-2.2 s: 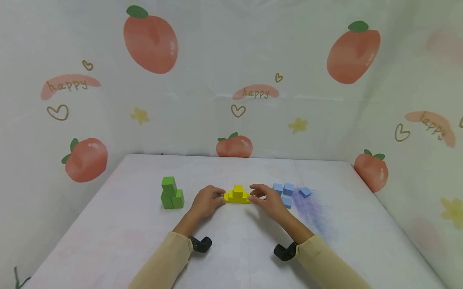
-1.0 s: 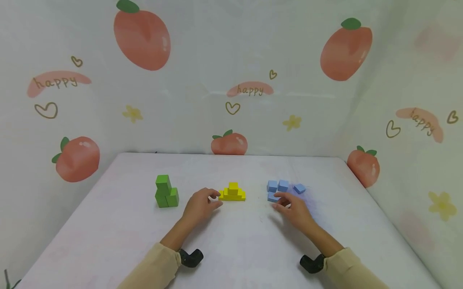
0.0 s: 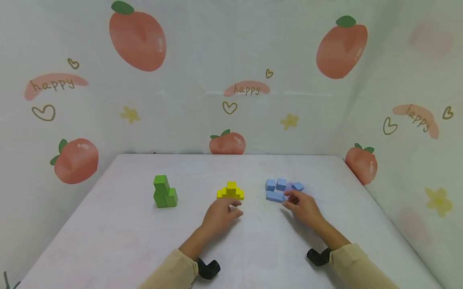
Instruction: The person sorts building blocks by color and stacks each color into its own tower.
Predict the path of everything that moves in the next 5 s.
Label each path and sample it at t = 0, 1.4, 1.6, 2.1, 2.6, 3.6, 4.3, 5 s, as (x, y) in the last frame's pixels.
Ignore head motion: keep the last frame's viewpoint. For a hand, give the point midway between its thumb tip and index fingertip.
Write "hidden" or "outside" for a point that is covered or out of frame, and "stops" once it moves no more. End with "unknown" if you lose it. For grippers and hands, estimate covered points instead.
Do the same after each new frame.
left hand: (239, 211) (271, 202) stops
right hand: (283, 201) (283, 201) (283, 201) (283, 202) (283, 203) (278, 187) (272, 184) (276, 186)

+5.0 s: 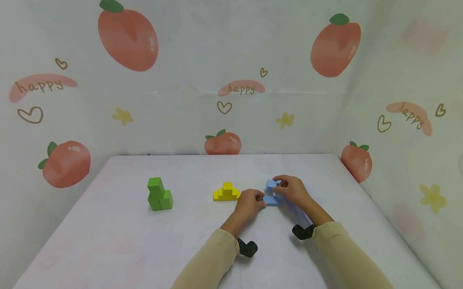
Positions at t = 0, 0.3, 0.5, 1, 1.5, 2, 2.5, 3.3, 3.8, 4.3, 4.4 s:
blue cube: (271, 185) (273, 190) (272, 193) (270, 195) stops
right hand: (272, 185) (274, 190) (274, 193) (271, 195) (270, 196) (270, 196) (277, 184) (278, 182) (279, 183) (283, 185) (283, 187)

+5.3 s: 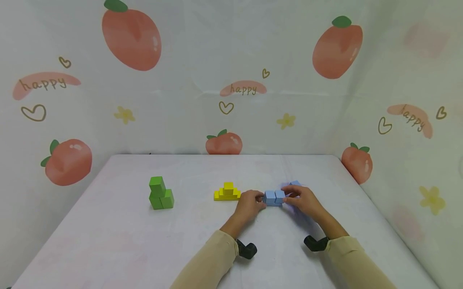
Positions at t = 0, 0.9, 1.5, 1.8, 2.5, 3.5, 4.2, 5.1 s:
small flat blue block: (295, 183) (295, 183) (295, 183) (295, 183) (295, 184) (287, 183) (280, 188) (278, 191)
right hand: (281, 196) (284, 190) (292, 182) (294, 182) (294, 185) (289, 181) (283, 185) unknown

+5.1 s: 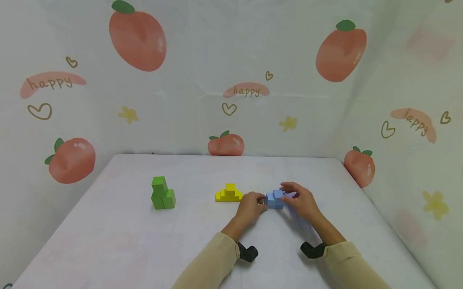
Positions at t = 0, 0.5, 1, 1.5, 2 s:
left hand: (266, 204) (265, 205) (264, 209) (252, 215) (230, 226)

